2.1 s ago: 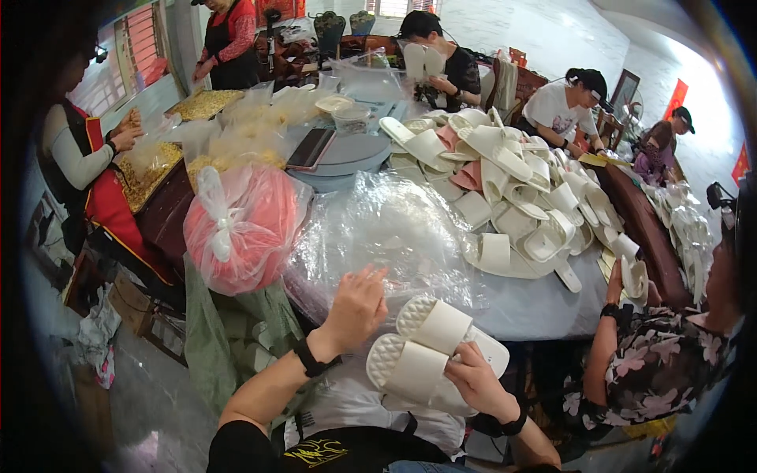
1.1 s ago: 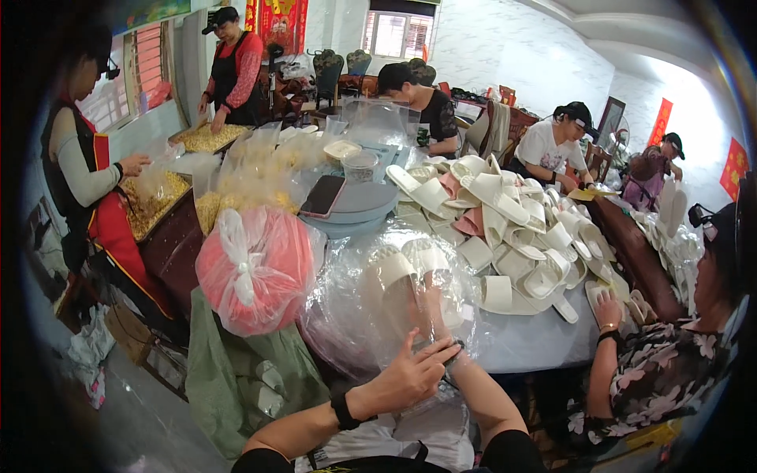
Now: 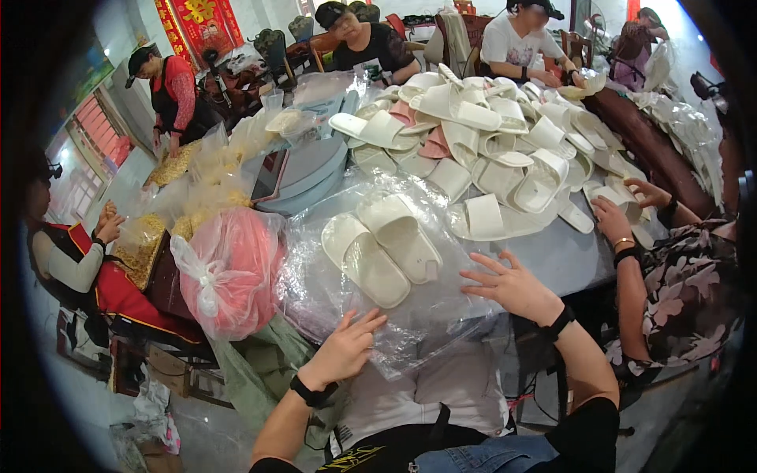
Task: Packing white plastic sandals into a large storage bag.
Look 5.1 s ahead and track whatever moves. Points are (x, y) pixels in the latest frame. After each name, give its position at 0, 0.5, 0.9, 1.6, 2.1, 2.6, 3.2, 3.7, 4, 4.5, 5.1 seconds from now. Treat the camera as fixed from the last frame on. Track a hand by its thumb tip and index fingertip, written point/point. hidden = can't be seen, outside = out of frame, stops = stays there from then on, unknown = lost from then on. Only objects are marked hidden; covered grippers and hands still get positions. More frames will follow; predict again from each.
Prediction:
pair of white plastic sandals: (382, 251) (382, 251) (378, 260) (323, 301) (237, 376) (284, 368) (296, 360) hidden hidden hidden hidden
clear plastic bag: (388, 272) (381, 269) (376, 261) (362, 297) (246, 378) (298, 364) (303, 357) hidden hidden hidden hidden
large green woven sack: (263, 372) (263, 372) (263, 372) (263, 372) (263, 372) (259, 381) (256, 375) (263, 368) (267, 371) (284, 379) (254, 364)
left hand: (369, 351)/(363, 348) (350, 329)/(345, 327) (401, 335)/(400, 295) (342, 361)/(335, 333) (235, 426)/(233, 411) (299, 388)/(298, 367) (329, 376)/(322, 364) (335, 364)/(321, 351) (330, 363)/(324, 357) (302, 380)/(299, 378) (388, 323)/(384, 284)
right hand: (490, 295)/(467, 289) (460, 268)/(462, 268) (444, 258)/(452, 256) (434, 289)/(424, 263) (343, 412)/(316, 412) (353, 412)/(357, 409) (353, 423)/(357, 419) (348, 440)/(349, 434) (347, 440)/(348, 434) (433, 287)/(408, 267) (474, 161)/(473, 136)

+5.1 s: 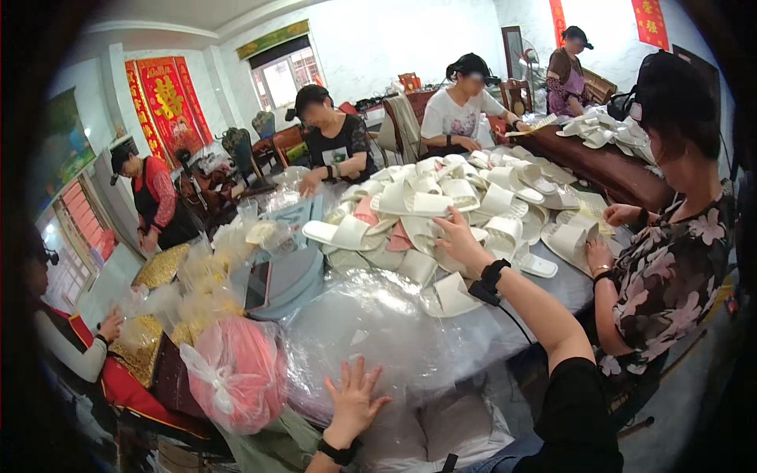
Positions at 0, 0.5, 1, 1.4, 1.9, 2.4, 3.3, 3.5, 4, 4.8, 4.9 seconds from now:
white plastic sandal: (412, 202) (406, 204) (416, 227) (421, 268) (413, 277) (408, 272) (427, 281) (425, 343) (425, 346) (457, 356) (462, 352)
white plastic sandal: (423, 234) (423, 234) (423, 234) (423, 234) (414, 226) (423, 224) (443, 242) (440, 303) (439, 305) (466, 318) (474, 317)
left hand: (389, 400)/(379, 368) (395, 400)/(385, 370) (395, 398)/(385, 368) (396, 398)/(386, 369) (398, 398)/(386, 368) (400, 397)/(388, 366) (409, 392)/(394, 360) (415, 392)/(399, 367) (335, 400)/(348, 374) (386, 412)/(394, 382) (374, 411)/(383, 385)
right hand: (438, 243)/(433, 220) (436, 211)/(435, 208) (447, 246)/(445, 243) (467, 280)/(461, 276) (436, 266)/(430, 260) (418, 254)/(418, 245) (467, 276)/(464, 251) (461, 333)/(455, 322) (448, 331)/(446, 326) (488, 346)/(479, 335) (491, 345)/(483, 332)

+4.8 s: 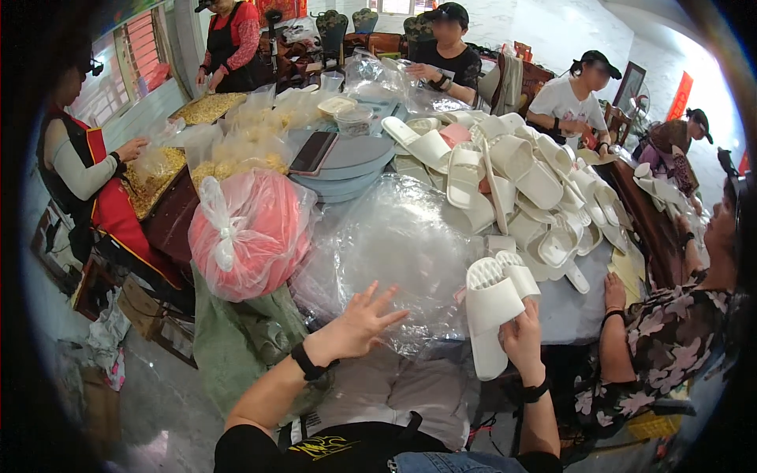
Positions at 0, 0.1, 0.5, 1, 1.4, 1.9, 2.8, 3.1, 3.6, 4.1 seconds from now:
white plastic sandal: (492, 313) (498, 312) (509, 319) (428, 316) (405, 306) (510, 333) (454, 338) (448, 339) (435, 325) (483, 314)
white plastic sandal: (518, 281) (525, 284) (545, 285) (491, 277) (440, 273) (555, 299) (493, 311) (489, 309) (488, 301) (525, 275)
clear plastic bag: (390, 260) (396, 259) (383, 251) (300, 191) (296, 176) (396, 251) (394, 281) (388, 272) (382, 272) (401, 260)
left hand: (379, 337)/(405, 310) (370, 330)/(393, 308) (312, 270)/(332, 262) (274, 253)/(291, 230) (245, 246)/(262, 222) (378, 319)/(401, 310) (386, 291)/(394, 272) (353, 239)/(346, 208) (337, 229)/(348, 221) (397, 367)/(404, 308)
right hand: (506, 321)/(506, 306) (510, 321)/(511, 305) (522, 332)/(525, 313) (459, 332)/(462, 318) (414, 302)/(414, 299) (522, 341)/(529, 326) (475, 341)/(474, 332) (468, 345)/(470, 339) (453, 336)/(454, 329) (503, 328)/(501, 311)

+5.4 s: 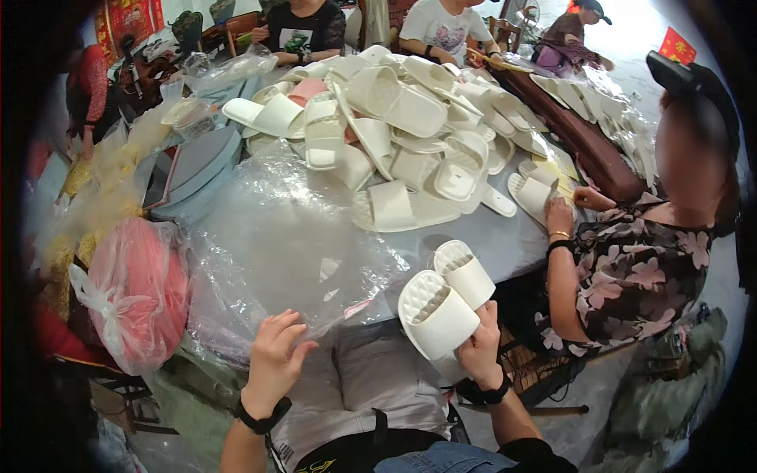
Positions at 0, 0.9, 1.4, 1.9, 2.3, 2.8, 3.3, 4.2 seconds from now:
white plastic sandal: (438, 322) (368, 257) (400, 71) (299, 322) (273, 339) (164, 304) (380, 306) (367, 394)
white plastic sandal: (465, 278) (413, 194) (469, 44) (330, 266) (291, 285) (168, 232) (401, 257) (377, 339)
clear plastic bag: (290, 254) (261, 247) (281, 248) (272, 258) (252, 252) (293, 256) (128, 294) (272, 266)
left hand: (309, 343)/(302, 329) (290, 327)/(296, 319) (276, 336)/(285, 320) (207, 339)/(186, 316) (222, 336)/(223, 316) (220, 318)/(213, 301) (282, 365)/(282, 341) (278, 318)/(280, 302)
right hand: (462, 327)/(456, 309) (417, 263)/(396, 236) (444, 108)/(439, 74) (326, 322)/(311, 307) (306, 343)/(283, 324) (208, 316)/(182, 285) (398, 336)/(390, 308) (404, 385)/(368, 376)

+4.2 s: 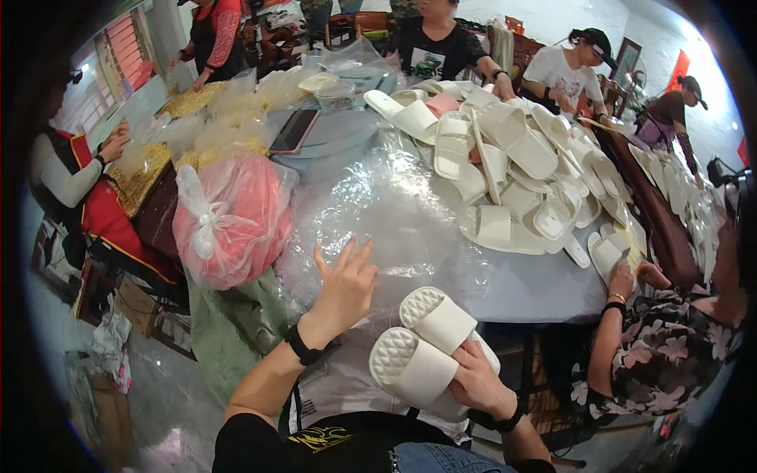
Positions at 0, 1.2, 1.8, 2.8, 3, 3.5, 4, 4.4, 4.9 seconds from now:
white plastic sandal: (420, 372) (380, 262) (396, 229) (395, 239) (395, 239) (395, 239) (389, 246) (355, 292) (208, 348)
white plastic sandal: (447, 328) (427, 248) (446, 223) (444, 244) (444, 244) (444, 244) (416, 241) (365, 270) (200, 327)
clear plastic bag: (378, 236) (386, 250) (397, 251) (408, 266) (406, 261) (411, 249) (400, 248) (362, 281) (203, 337)
left hand: (366, 283)/(373, 270) (440, 346)/(459, 328) (357, 320)/(383, 298) (357, 328)/(377, 314) (352, 318)/(367, 309) (367, 292)/(381, 260) (403, 302)/(411, 253) (329, 337)/(334, 303) (178, 368)/(178, 356)
right hand: (451, 377)/(427, 357) (404, 277)/(407, 266) (415, 232)/(416, 221) (498, 330)/(480, 309) (483, 338)/(473, 312) (470, 286)/(482, 270) (446, 282)/(451, 276) (432, 304)/(429, 271) (466, 275)/(450, 248)

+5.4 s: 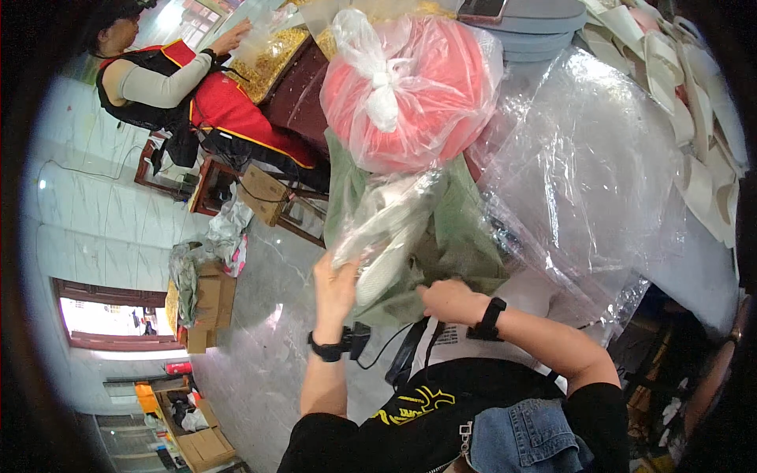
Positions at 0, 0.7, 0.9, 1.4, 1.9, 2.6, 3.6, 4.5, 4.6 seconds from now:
large green woven sack: (420, 242) (404, 252) (394, 251) (397, 255) (423, 250) (414, 224) stops
white plastic sandal: (388, 242) (401, 266) (323, 243) (376, 212) hidden hidden hidden hidden hidden
white plastic sandal: (381, 219) (404, 257) (326, 236) (383, 207) hidden hidden hidden hidden hidden
clear plastic bag: (384, 231) (401, 263) (324, 239) (381, 210) hidden hidden hidden hidden hidden
left hand: (355, 258)/(357, 245) (379, 290)/(385, 275) (318, 270)/(321, 267) (385, 229)/(379, 205) (425, 227)/(426, 205) (556, 237)/(574, 200) (547, 231)/(574, 198) (556, 227)/(581, 193) (557, 225)/(581, 191)
right hand: (432, 312)/(431, 301) (439, 367)/(439, 366) (438, 366)/(438, 366) (434, 371)/(436, 372) (436, 362)/(439, 359) (579, 294)/(564, 270) unknown

